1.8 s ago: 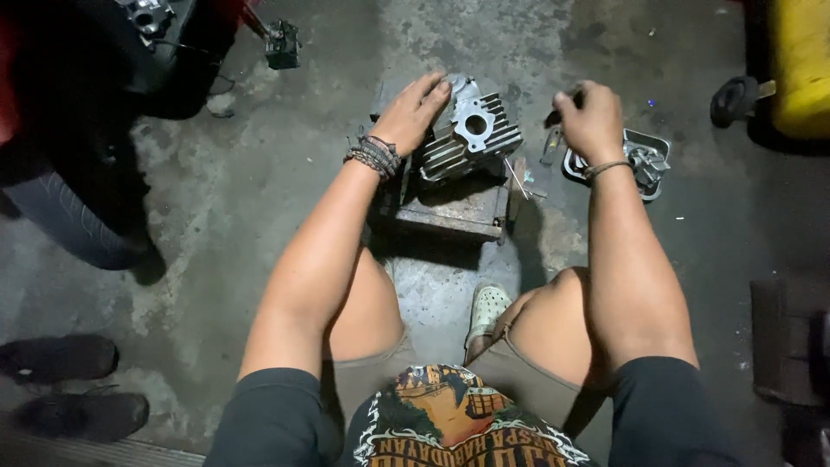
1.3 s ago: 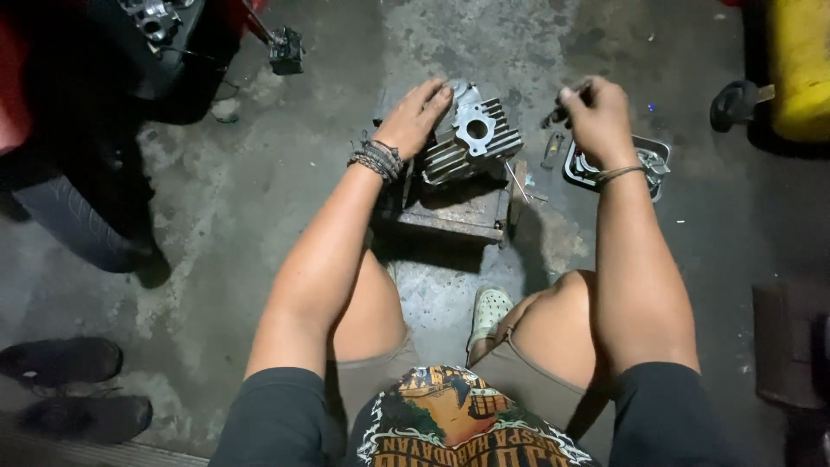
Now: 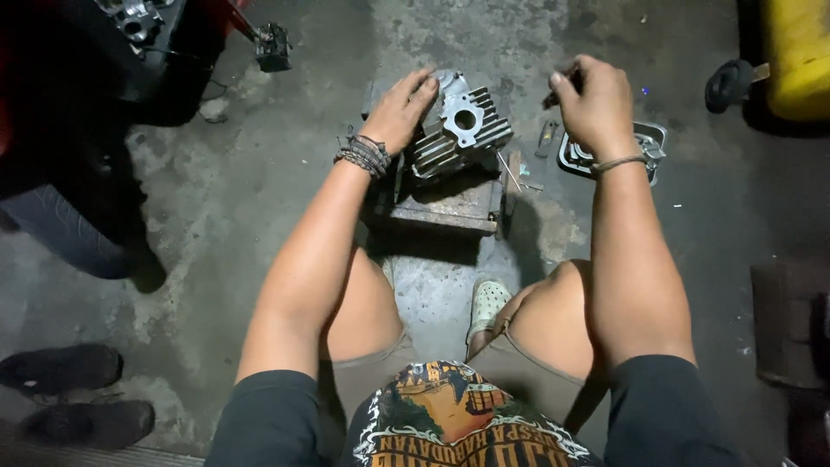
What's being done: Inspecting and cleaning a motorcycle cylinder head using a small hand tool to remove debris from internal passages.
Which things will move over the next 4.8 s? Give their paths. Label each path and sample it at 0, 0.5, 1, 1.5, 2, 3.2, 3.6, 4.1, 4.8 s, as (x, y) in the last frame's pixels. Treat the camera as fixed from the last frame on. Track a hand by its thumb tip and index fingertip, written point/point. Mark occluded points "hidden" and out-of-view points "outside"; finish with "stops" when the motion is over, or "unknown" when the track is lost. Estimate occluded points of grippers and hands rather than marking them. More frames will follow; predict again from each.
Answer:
small bent metal hand tool: (558, 91) (550, 87) (530, 98) (526, 101) (545, 96) (514, 94) (515, 92) (530, 83) (511, 74)
right hand: (555, 76)/(559, 83) (547, 69)/(548, 78) (516, 95)/(517, 101) (522, 91)/(519, 100) (533, 89)/(536, 104) (505, 82)/(507, 91) (511, 76)/(513, 88) (527, 70)/(535, 83) (511, 57)/(509, 64)

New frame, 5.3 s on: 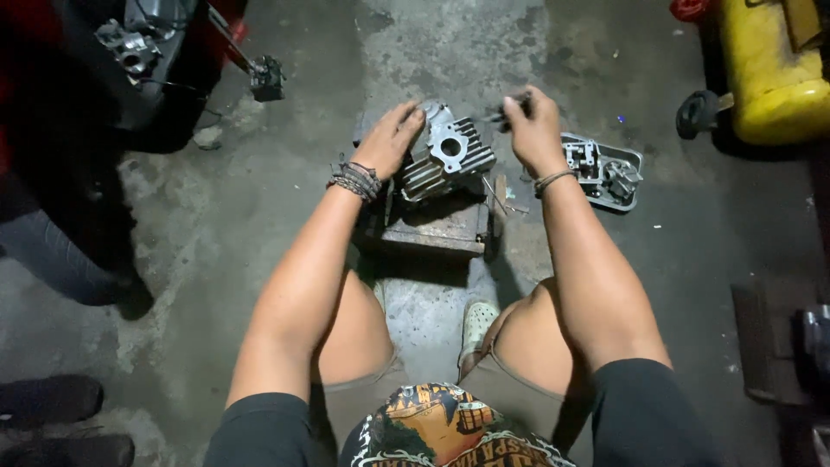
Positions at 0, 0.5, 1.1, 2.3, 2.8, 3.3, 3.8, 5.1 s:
small bent metal hand tool: (506, 113) (522, 122) (516, 106) (521, 113) (497, 128) (508, 128) (532, 115) (513, 123)
right hand: (506, 97)/(505, 105) (518, 108)/(527, 106) (526, 88)/(531, 94) (524, 94)/(529, 105) (489, 122)/(491, 127) (496, 123)/(504, 134) (525, 103)/(531, 110) (519, 99)/(521, 111)

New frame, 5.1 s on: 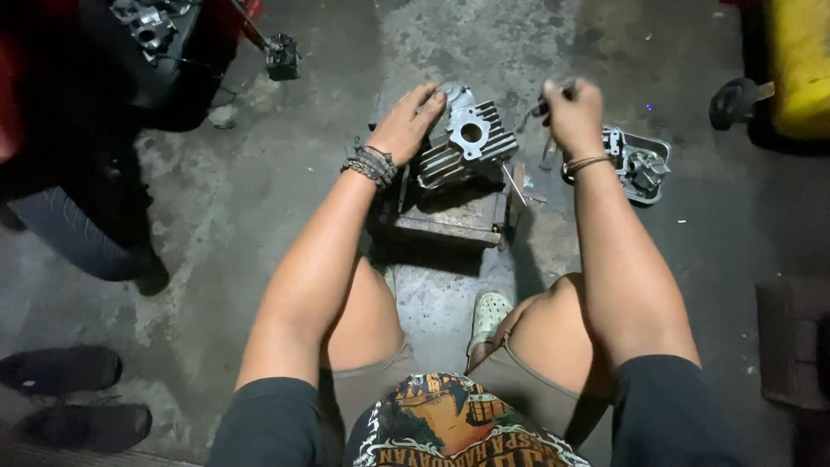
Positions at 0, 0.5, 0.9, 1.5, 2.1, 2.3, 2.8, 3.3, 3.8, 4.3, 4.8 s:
finned metal cylinder head: (462, 139) (462, 139) (462, 139) (462, 136) (456, 139) (452, 136) (440, 133) (439, 155) (438, 168) (450, 171) (448, 173)
small bent metal hand tool: (538, 108) (536, 102) (548, 107) (514, 115) (499, 114) (497, 117) (484, 141) (483, 195) (495, 180) (501, 160) (478, 195)
left hand: (442, 97)/(439, 81) (445, 96)/(441, 81) (411, 89)/(409, 78) (414, 113)/(414, 116) (412, 95)/(415, 102) (411, 91)/(413, 99) (398, 91)/(394, 84) (409, 133)/(403, 106) (408, 143)/(404, 112) (457, 143)/(448, 106) (456, 134)/(448, 111)
right hand: (546, 82)/(547, 96) (542, 79)/(541, 94) (549, 92)/(544, 108) (502, 97)/(527, 132) (484, 115)/(504, 143) (483, 118)/(494, 142) (467, 151)/(474, 136) (459, 210)/(467, 174) (490, 190)/(483, 173) (498, 155)/(513, 186) (486, 201)/(484, 201)

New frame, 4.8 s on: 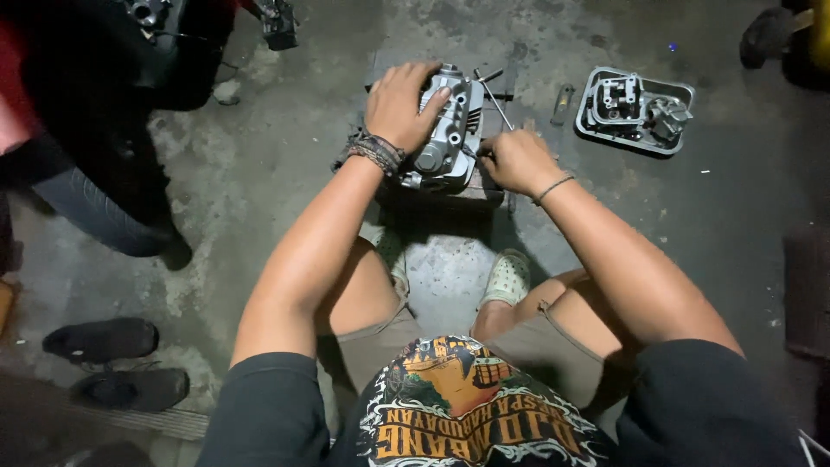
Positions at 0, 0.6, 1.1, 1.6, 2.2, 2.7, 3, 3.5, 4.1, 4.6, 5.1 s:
small bent metal hand tool: (477, 153) (482, 147) (487, 148) (477, 159) (488, 138) (491, 140) (514, 96) (487, 122) stops
T-handle socket wrench: (497, 108) (497, 108) (497, 108) (497, 108) (497, 108) (497, 108) (497, 108) (497, 108) (497, 111) (562, 58) (511, 64)
left hand: (447, 88)/(439, 64) (447, 86)/(438, 63) (449, 86)/(438, 62) (448, 88)/(438, 63) (450, 92)/(438, 69) (449, 87)/(438, 63) (447, 88)/(437, 63) (447, 90)/(436, 66) (418, 63)/(424, 56) (422, 66)/(422, 59) (430, 74)/(427, 65)
right hand: (485, 159)/(484, 159) (486, 154)/(485, 150) (488, 158)/(484, 151) (480, 165)/(473, 160) (491, 150)/(493, 140) (493, 144)/(493, 139) (506, 96)/(510, 99) (505, 91)/(502, 97) (507, 123)/(523, 129) (536, 65)/(546, 64) (496, 79)/(490, 81)

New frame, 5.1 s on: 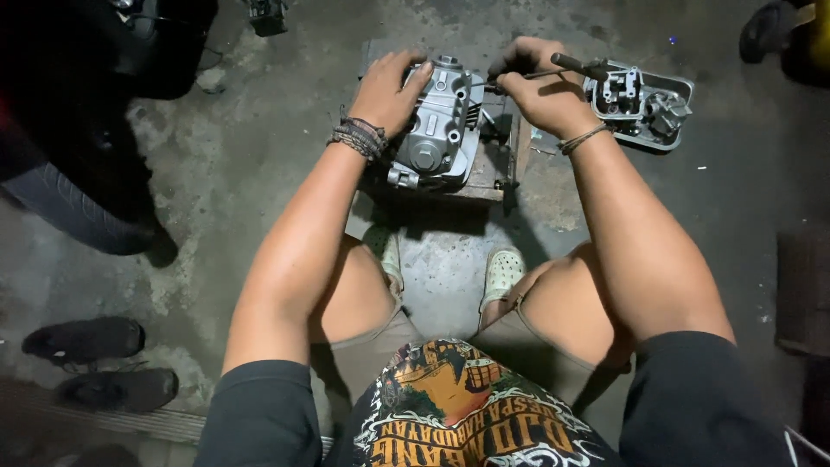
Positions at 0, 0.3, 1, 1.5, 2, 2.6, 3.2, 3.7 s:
T-handle socket wrench: (537, 74) (538, 74) (557, 71) (546, 80) (506, 135) (497, 142) (495, 145) (489, 141)
left hand: (429, 67)/(425, 57) (431, 65)/(428, 57) (432, 67)/(425, 61) (432, 68)/(425, 60) (432, 69)/(426, 61) (432, 68)/(426, 61) (437, 71)/(428, 66) (444, 89)/(445, 56)
right hand: (499, 74)/(493, 76) (497, 75)/(495, 76) (491, 77)/(479, 78) (485, 76)/(474, 77) (471, 122)/(470, 117) (467, 136)/(467, 99) stops

